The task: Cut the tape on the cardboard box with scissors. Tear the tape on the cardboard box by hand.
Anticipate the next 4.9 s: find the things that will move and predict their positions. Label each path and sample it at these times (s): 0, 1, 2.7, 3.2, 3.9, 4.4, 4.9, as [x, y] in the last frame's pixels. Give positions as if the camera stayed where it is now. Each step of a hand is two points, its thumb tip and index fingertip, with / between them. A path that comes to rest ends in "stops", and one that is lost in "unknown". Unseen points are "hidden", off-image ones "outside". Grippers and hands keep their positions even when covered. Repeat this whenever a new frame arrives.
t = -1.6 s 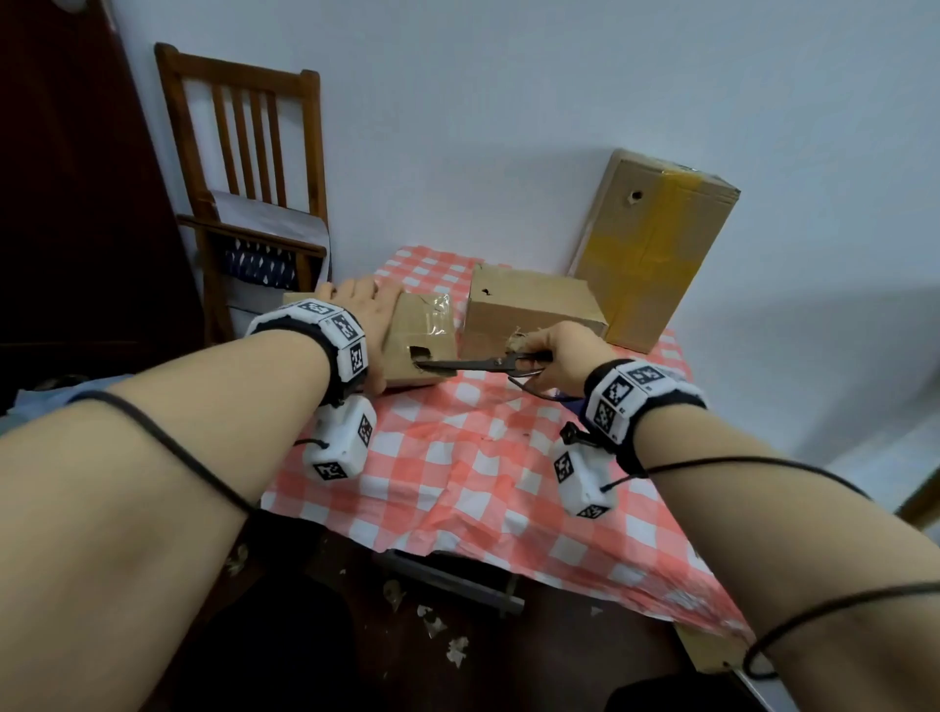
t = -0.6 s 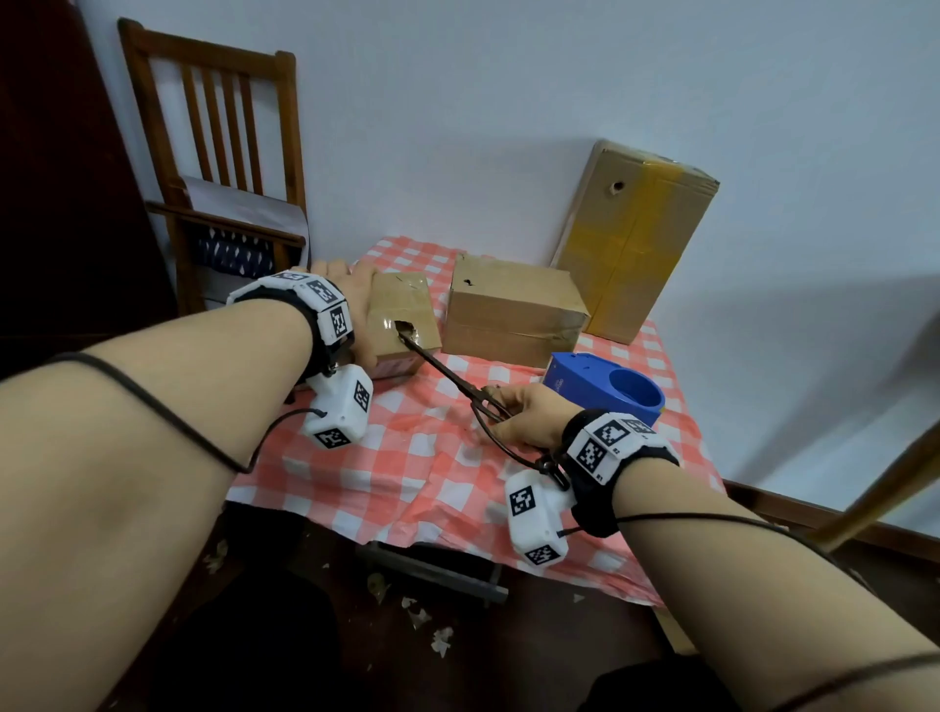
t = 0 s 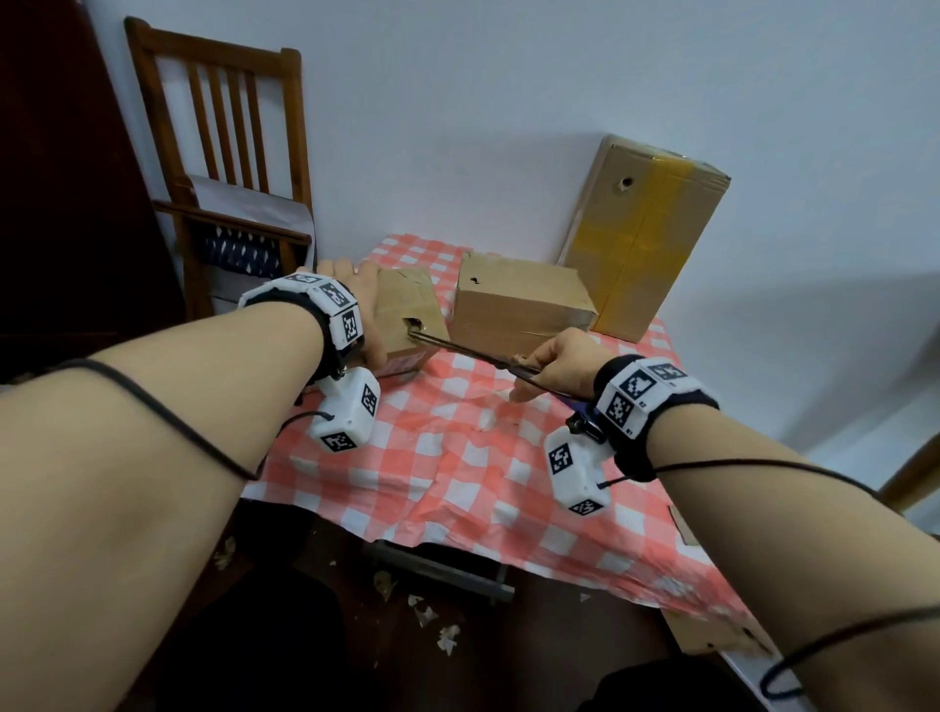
small cardboard box with white label: [391, 317] [396, 320] hidden hidden [418, 327] stops
large metal scissors: [496, 363] [469, 315] [496, 358] [487, 347] [498, 395] [474, 398] [474, 398]
right hand: [508, 396]/[517, 388] [490, 308]/[491, 306] [492, 395]/[499, 386] [499, 383]/[508, 380] [516, 398]/[525, 406] [460, 358]/[434, 351] [424, 333]/[427, 367]

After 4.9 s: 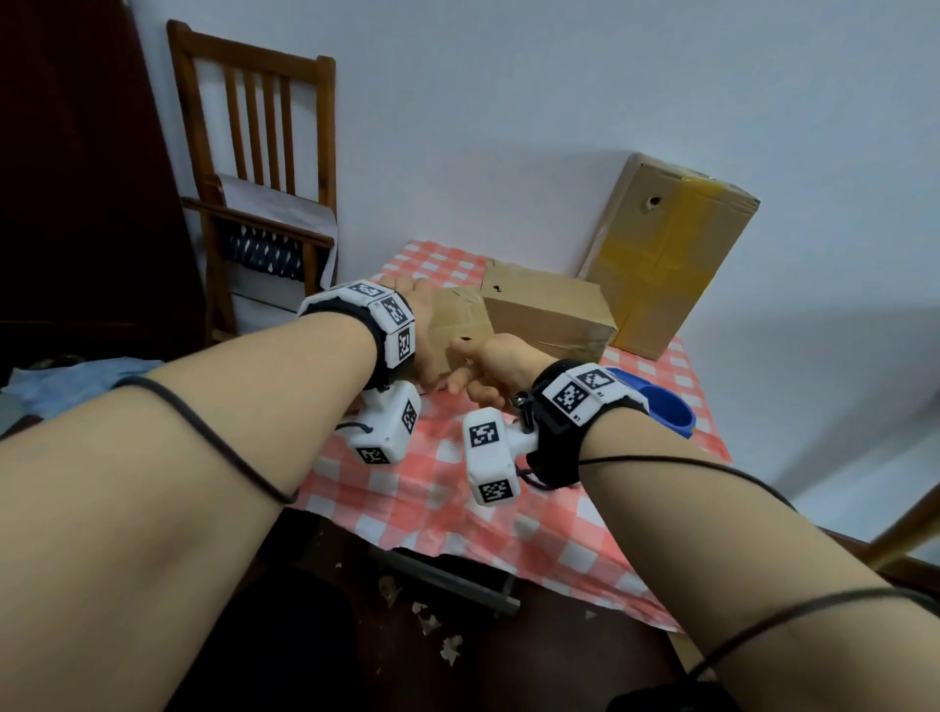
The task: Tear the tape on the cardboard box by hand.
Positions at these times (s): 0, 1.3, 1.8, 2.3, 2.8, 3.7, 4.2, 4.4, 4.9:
left hand: [436, 387]/[413, 309] [437, 374]/[417, 308] [434, 379]/[418, 304] [433, 381]/[417, 305] [438, 384]/[419, 303] [431, 383]/[415, 307] [429, 384]/[413, 309] [432, 385]/[415, 305] [430, 367]/[422, 328]
right hand: [452, 342]/[454, 376] [455, 341]/[461, 356] [456, 347]/[459, 357] [458, 340]/[466, 353] [455, 353]/[465, 357] [454, 346]/[468, 356] [457, 334]/[466, 351] [458, 338]/[476, 351] [461, 332]/[483, 340]

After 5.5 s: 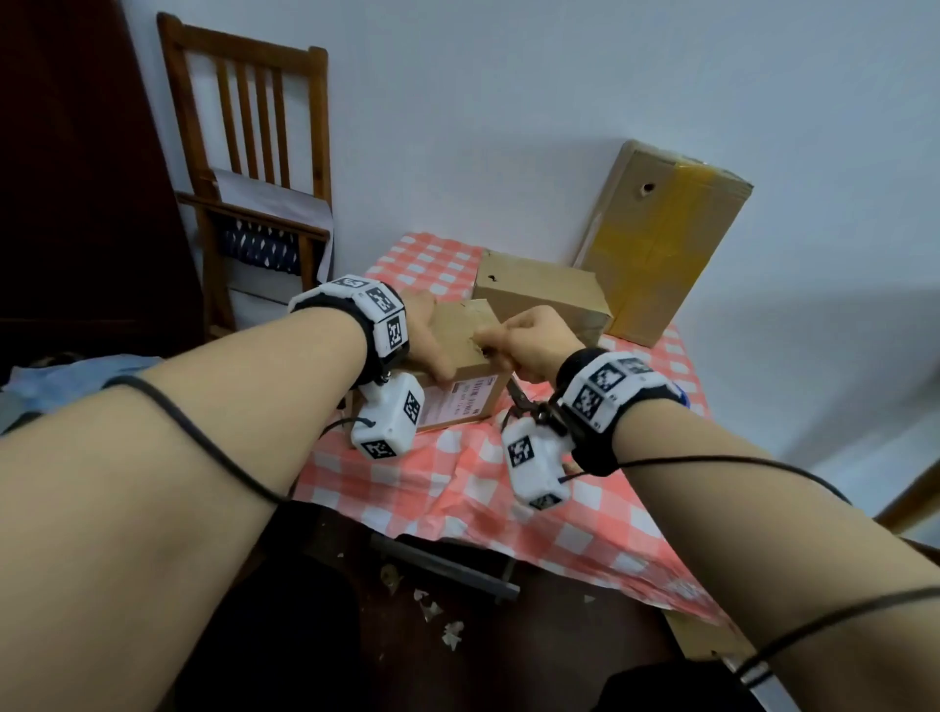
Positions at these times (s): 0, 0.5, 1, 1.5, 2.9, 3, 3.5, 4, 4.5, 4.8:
small cardboard box with white label: [438, 367] [436, 367] [436, 366] [438, 365] [434, 366] [433, 364] [436, 365] [448, 363] [456, 368] [459, 367]
left hand: [451, 389]/[429, 327] [446, 385]/[425, 325] [456, 387]/[427, 326] [447, 383]/[424, 324] [449, 384]/[419, 322] [453, 386]/[421, 322] [456, 392]/[424, 324] [457, 401]/[427, 318] [483, 405]/[448, 314] [477, 404]/[447, 322]
right hand: [472, 334]/[494, 361] [470, 337]/[488, 350] [475, 327]/[488, 350] [488, 303]/[503, 330] [497, 340]/[478, 343] [494, 339]/[476, 344] [497, 340]/[477, 338] [493, 328]/[492, 338] [499, 404]/[498, 314] [499, 399]/[492, 326]

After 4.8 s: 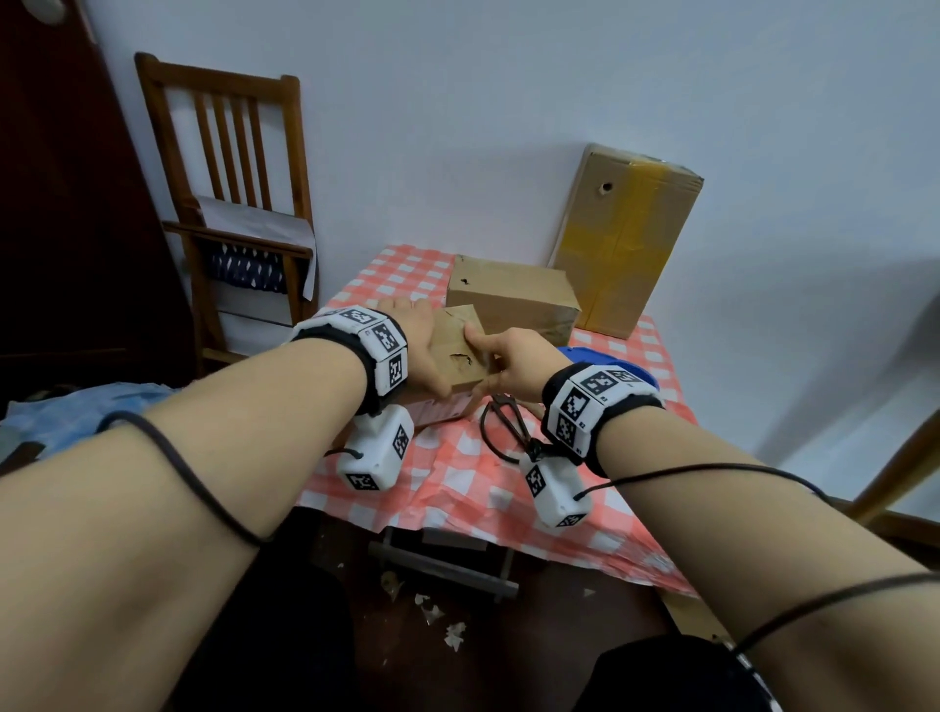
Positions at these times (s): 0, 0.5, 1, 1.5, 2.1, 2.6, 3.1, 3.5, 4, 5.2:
right hand: [472, 393]/[462, 325] [487, 351]/[472, 346] [461, 365]/[463, 359] [461, 372]/[449, 350] [444, 351]/[453, 368] [439, 364]/[456, 364] [435, 353]/[462, 356] [447, 351]/[463, 353] [444, 366]/[463, 337] [453, 342]/[461, 355]

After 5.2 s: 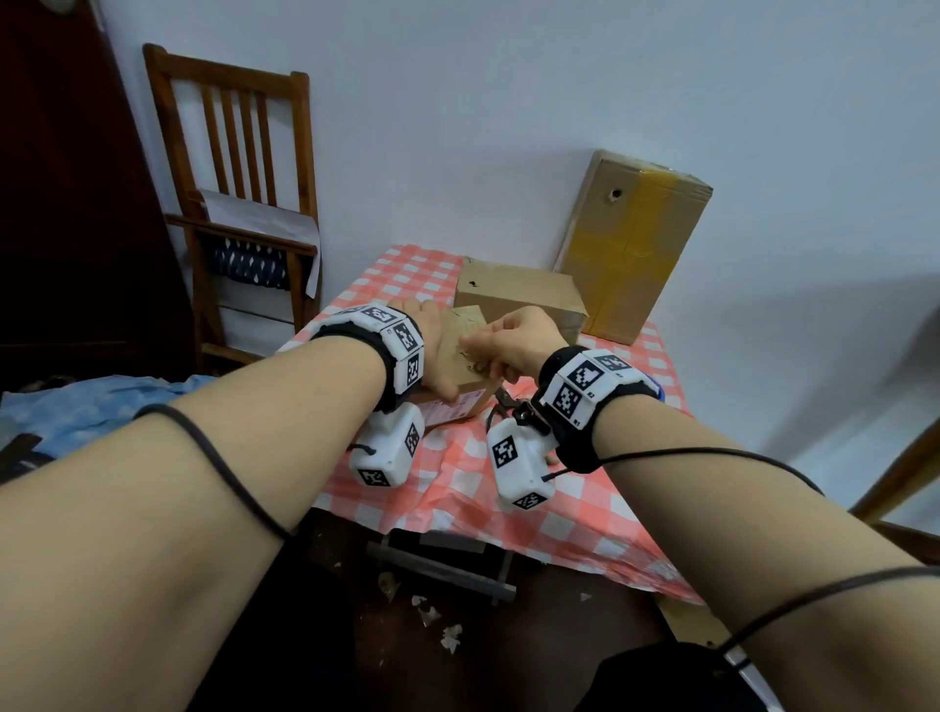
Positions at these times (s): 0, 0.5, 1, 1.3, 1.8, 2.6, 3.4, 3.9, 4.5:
left hand: [457, 400]/[423, 323] [456, 399]/[423, 322] [455, 398]/[422, 322] [457, 398]/[423, 323] [465, 404]/[423, 322] [467, 353]/[421, 311] [446, 338]/[420, 311] [457, 349]/[423, 315] [472, 360]/[427, 320]
right hand: [463, 345]/[472, 358] [491, 367]/[483, 347] [483, 362]/[480, 344] [488, 359]/[487, 343] [484, 347]/[488, 357] [489, 349]/[491, 329] [475, 349]/[476, 332] [479, 344]/[479, 328] [496, 340]/[490, 335]

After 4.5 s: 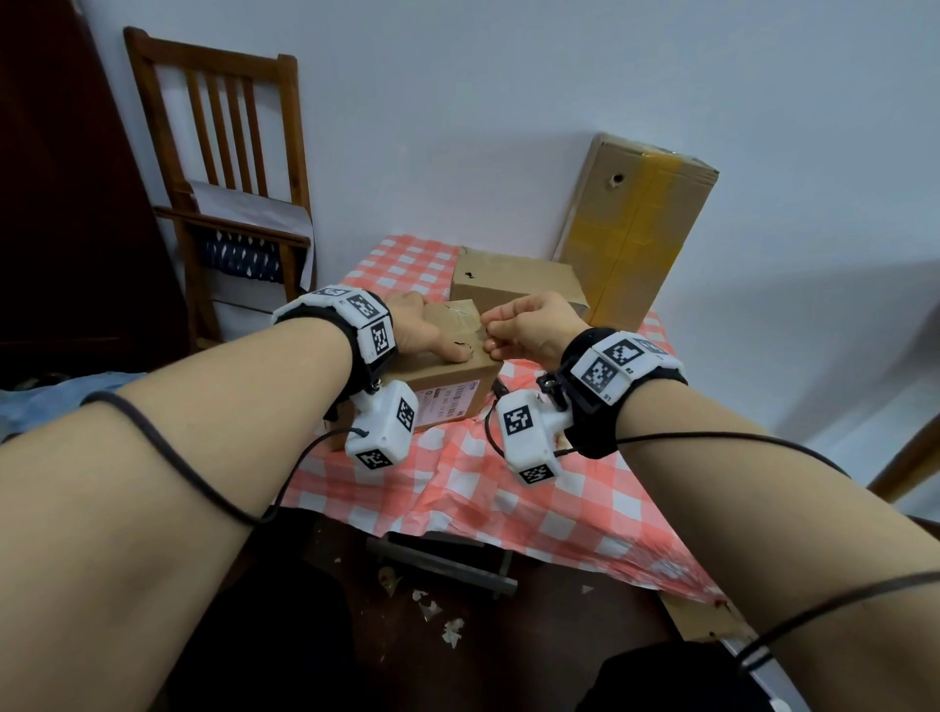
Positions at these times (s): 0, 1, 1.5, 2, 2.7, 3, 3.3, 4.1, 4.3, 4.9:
small cardboard box with white label: [425, 366] [423, 367] [424, 367] [423, 368] [421, 366] [418, 362] [416, 366] [415, 365] [416, 364] [379, 348]
blue tape dispenser: [561, 386] [561, 386] [561, 386] [561, 386] [561, 386] [561, 386] [561, 386] [561, 386] [561, 386] [618, 387]
left hand: [468, 356]/[421, 314] [459, 376]/[425, 324] [467, 381]/[427, 324] [468, 386]/[428, 321] [455, 366]/[425, 300] [454, 366]/[429, 319] [420, 368]/[415, 334] [422, 387]/[402, 303] [420, 385]/[402, 299] [515, 317]/[525, 303]
right hand: [492, 334]/[486, 329] [462, 343]/[467, 331] [476, 324]/[456, 327] [479, 342]/[457, 337] [554, 333]/[519, 336] [593, 353]/[557, 350] [501, 341]/[504, 334] [435, 332]/[460, 329] [440, 326]/[460, 326] [641, 369]/[632, 365]

